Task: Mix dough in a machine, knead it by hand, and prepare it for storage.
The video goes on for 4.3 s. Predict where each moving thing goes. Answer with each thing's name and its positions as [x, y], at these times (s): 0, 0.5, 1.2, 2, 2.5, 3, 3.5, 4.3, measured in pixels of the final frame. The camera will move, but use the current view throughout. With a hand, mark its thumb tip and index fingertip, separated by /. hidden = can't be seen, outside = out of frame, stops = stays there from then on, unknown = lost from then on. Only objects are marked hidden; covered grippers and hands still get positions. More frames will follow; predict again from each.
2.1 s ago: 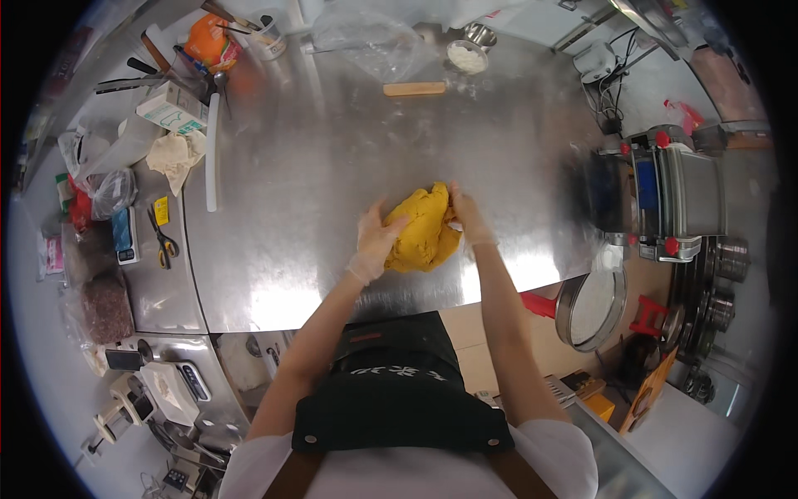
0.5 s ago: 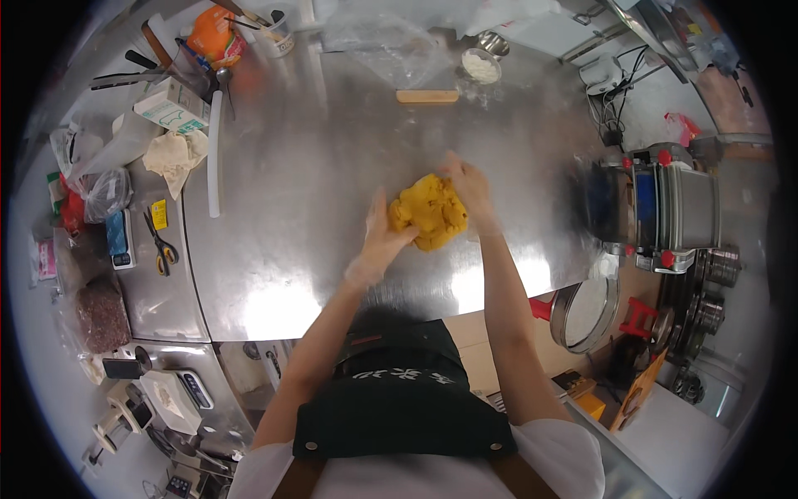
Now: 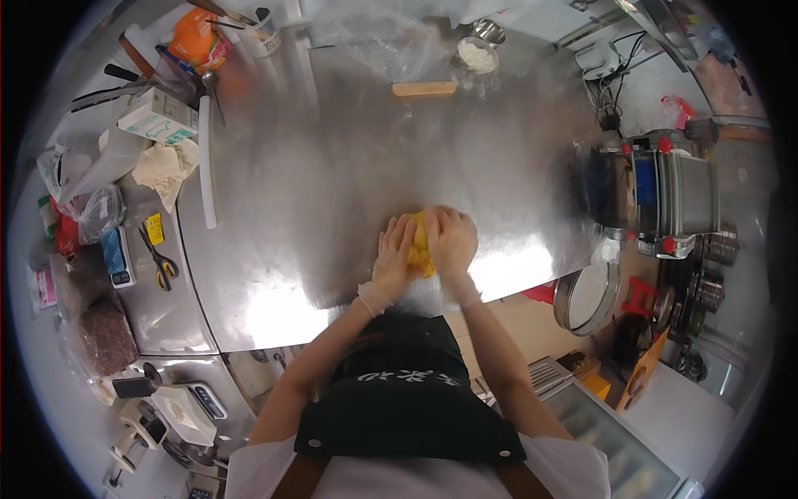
yellow dough ball: [421, 245] [432, 214] [423, 246] [424, 216] [415, 269] [415, 251] [411, 230] [421, 246]
left hand: [419, 266]/[410, 220] [415, 231]/[388, 187] [417, 208]/[417, 211] [413, 190]/[411, 180] [414, 265]/[403, 240] [377, 232]/[384, 220] [418, 240]/[409, 216] [399, 245]/[383, 221]
right hand: [424, 215]/[430, 217] [395, 187]/[402, 182] [445, 206]/[439, 206] [434, 191]/[434, 184] [439, 264]/[441, 243] [437, 254]/[455, 229] [435, 233]/[437, 212] [464, 242]/[447, 210]

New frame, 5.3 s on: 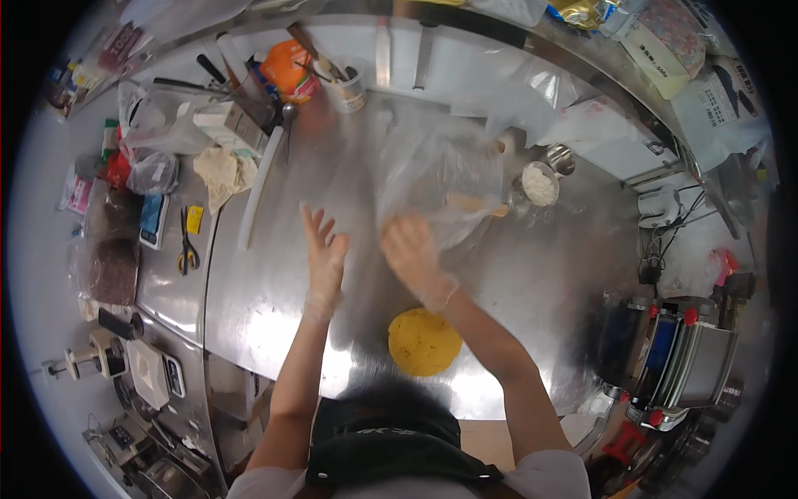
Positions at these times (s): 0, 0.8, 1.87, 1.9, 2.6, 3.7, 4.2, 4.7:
yellow dough ball: [424, 342] [421, 328] [372, 394] [373, 398] [369, 379] [364, 417] stops
clear plastic bag: [439, 187] [364, 257] [375, 351] [374, 354] [383, 356] [381, 380] [382, 377] [374, 425]
left hand: [351, 235]/[311, 208] [321, 277]/[306, 259] [346, 335]/[351, 343] [349, 335]/[353, 344] [349, 356]/[349, 352] [345, 407]/[340, 394] [336, 331]/[347, 303] [325, 365]/[340, 349]
right hand: [394, 243]/[392, 233] [423, 335]/[446, 285] [406, 378]/[404, 336] [408, 381]/[406, 340] [390, 357]/[413, 330] [428, 426]/[423, 423] [432, 383]/[476, 369] [458, 437]/[463, 409]

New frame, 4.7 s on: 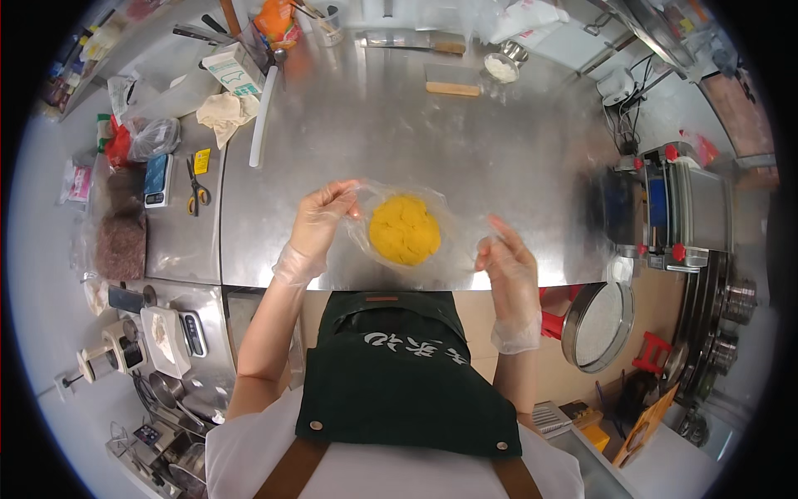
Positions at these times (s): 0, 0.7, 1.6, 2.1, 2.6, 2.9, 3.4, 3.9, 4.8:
clear plastic bag: [409, 228] [405, 229] [398, 224] [403, 229] [404, 241] [406, 240] [403, 238] [404, 239] [400, 246]
left hand: [350, 197]/[360, 184] [412, 246]/[396, 190] [378, 210]/[391, 210] [409, 221]/[401, 217] [410, 228]/[415, 214] [408, 216]/[412, 203] [342, 211]/[339, 189] [409, 227]/[417, 221] [413, 234]/[416, 228]
right hand: [494, 245]/[489, 222] [432, 234]/[433, 198] [428, 199]/[419, 196] [409, 210]/[401, 206] [416, 222]/[411, 223] [426, 230]/[421, 226] [483, 214]/[472, 218] [444, 201]/[435, 205] [417, 229]/[411, 233]

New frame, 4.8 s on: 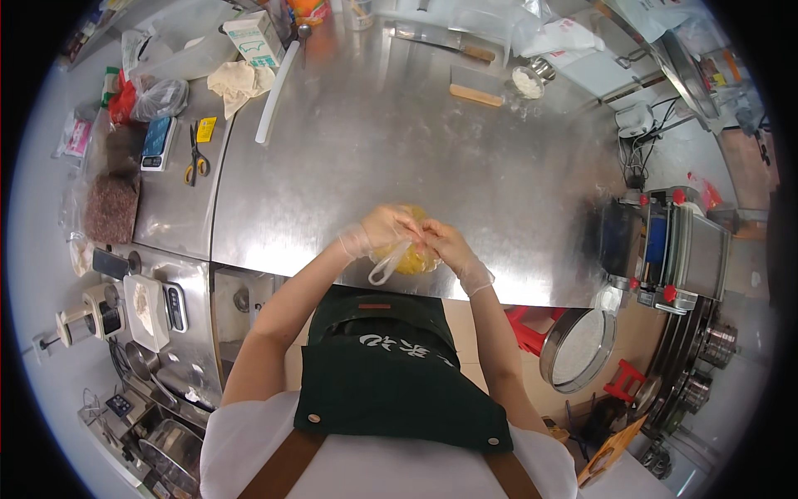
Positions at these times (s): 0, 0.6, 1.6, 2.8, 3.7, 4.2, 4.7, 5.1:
yellow dough ball: [404, 242] [404, 242] [397, 243] [372, 329] [320, 273] [352, 289] [349, 229] [373, 195]
clear plastic bag: [403, 247] [408, 242] [396, 245] [371, 332] [321, 274] [352, 289] [350, 229] [375, 195]
stainless steel fridge door: hidden hidden hidden [254, 336] [250, 333] [262, 323] [272, 313] [274, 303]
left hand: [419, 238]/[423, 232] [415, 228]/[413, 218] [293, 287]/[297, 284] [299, 353]/[304, 357] [267, 365]/[264, 367] [265, 368]/[263, 368] [266, 377]/[265, 374] [263, 378]/[267, 377]
right hand: [423, 232]/[415, 235] [422, 245]/[421, 241] [423, 239]/[425, 230] [405, 316]/[408, 310] [343, 258]/[344, 256] [374, 274]/[375, 269] [371, 215]/[373, 217] [390, 196]/[388, 200]

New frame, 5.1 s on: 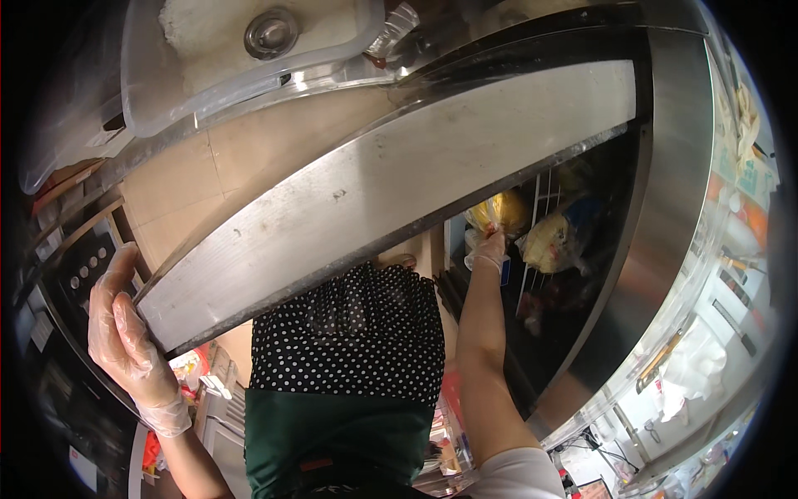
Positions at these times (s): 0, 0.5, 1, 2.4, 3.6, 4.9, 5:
yellow dough ball: [495, 210] [477, 206] hidden hidden hidden hidden hidden
clear plastic bag: [495, 212] [477, 207] hidden hidden hidden hidden hidden
stainless steel fridge door: [380, 181] [553, 367] [537, 302] [525, 225] stops
left hand: [115, 295]/[123, 260] [364, 395]/[303, 341] [490, 346]/[481, 305] unknown
right hand: [488, 223]/[482, 221] [438, 293]/[435, 290] [478, 462]/[478, 456] [562, 389]/[563, 366] unknown

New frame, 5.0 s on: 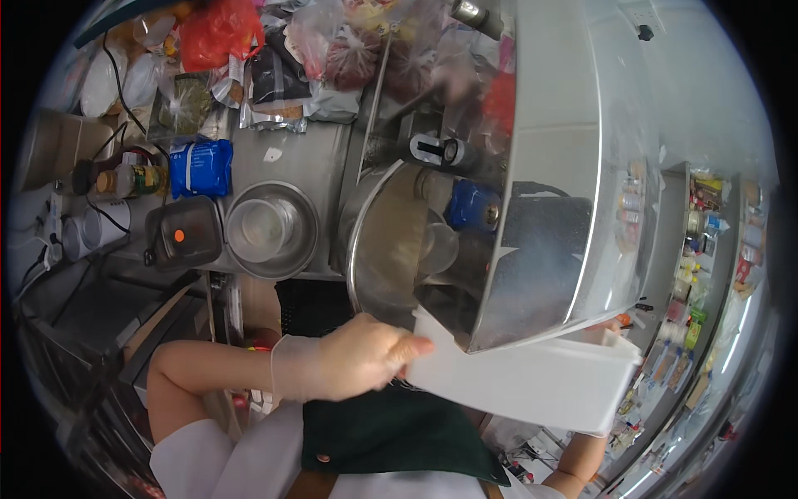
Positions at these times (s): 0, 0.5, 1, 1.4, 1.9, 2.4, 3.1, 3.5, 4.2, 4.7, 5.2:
white rectangular plastic tub: [524, 374] [525, 368] [524, 355] [523, 381] [587, 283] [585, 240] stops
steel saucepan with whisk: [502, 146] [502, 146] [502, 146] [502, 146] [502, 146] [486, 142] [466, 183] [444, 213] [527, 237] stops
yellow and red sachet: [591, 265] [591, 265] [591, 265] [591, 265] [591, 265] [591, 265] [591, 265] [582, 262] [598, 268] [574, 278] [577, 270]
left hand: [435, 346]/[407, 377] [446, 346]/[407, 389] [436, 362]/[410, 394] [437, 375]/[415, 379] [532, 342]/[534, 316] [473, 196]/[453, 184] [440, 235]/[430, 222] [427, 270]/[419, 254] [563, 266]/[554, 262] [569, 274]/[566, 269] [566, 271]/[562, 268]
right hand: [608, 302]/[575, 296] [623, 332]/[590, 322] [623, 332]/[591, 319] [597, 362]/[576, 351] [588, 314]/[585, 318] [566, 266]/[574, 265] [579, 281]/[583, 282] [578, 267]/[585, 267] [591, 272]/[597, 269] [576, 279]/[573, 277] [575, 271]/[573, 270]

